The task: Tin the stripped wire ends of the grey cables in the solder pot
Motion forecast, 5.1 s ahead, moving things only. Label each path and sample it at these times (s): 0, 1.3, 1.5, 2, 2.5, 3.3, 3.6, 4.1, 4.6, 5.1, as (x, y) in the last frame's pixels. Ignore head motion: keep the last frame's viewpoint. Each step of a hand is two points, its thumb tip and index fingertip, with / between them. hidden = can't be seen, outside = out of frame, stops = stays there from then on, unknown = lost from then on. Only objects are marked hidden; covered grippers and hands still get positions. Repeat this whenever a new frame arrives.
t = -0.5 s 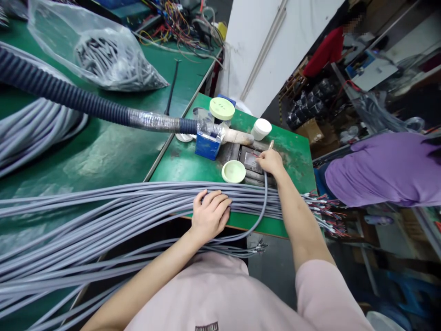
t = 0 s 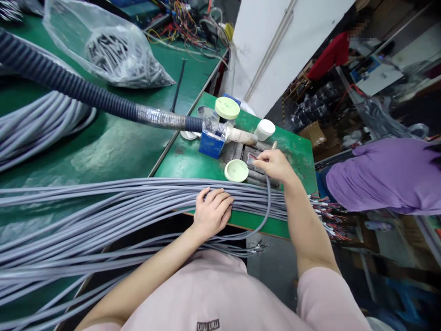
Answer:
grey cable with stripped wire ends: (268, 206) (268, 202) (268, 202) (270, 204) (256, 231) (250, 237) (247, 230) (243, 241) (240, 245) (238, 243)
left hand: (230, 205)/(235, 199) (229, 206)/(234, 200) (229, 206)/(235, 200) (230, 206)/(235, 200) (246, 206)/(242, 200) (250, 213)/(248, 204) (251, 213)/(249, 215) (257, 231)/(254, 226) (251, 234)/(247, 234) (251, 233)/(241, 234)
right hand: (253, 161)/(258, 168) (262, 158)/(263, 162) (261, 159)/(261, 161) (262, 161)/(265, 167) (245, 201)/(247, 209) (254, 210)/(255, 196) (252, 214)/(249, 205) (256, 201)/(253, 212) (241, 208)/(239, 212) (240, 207)/(241, 211)

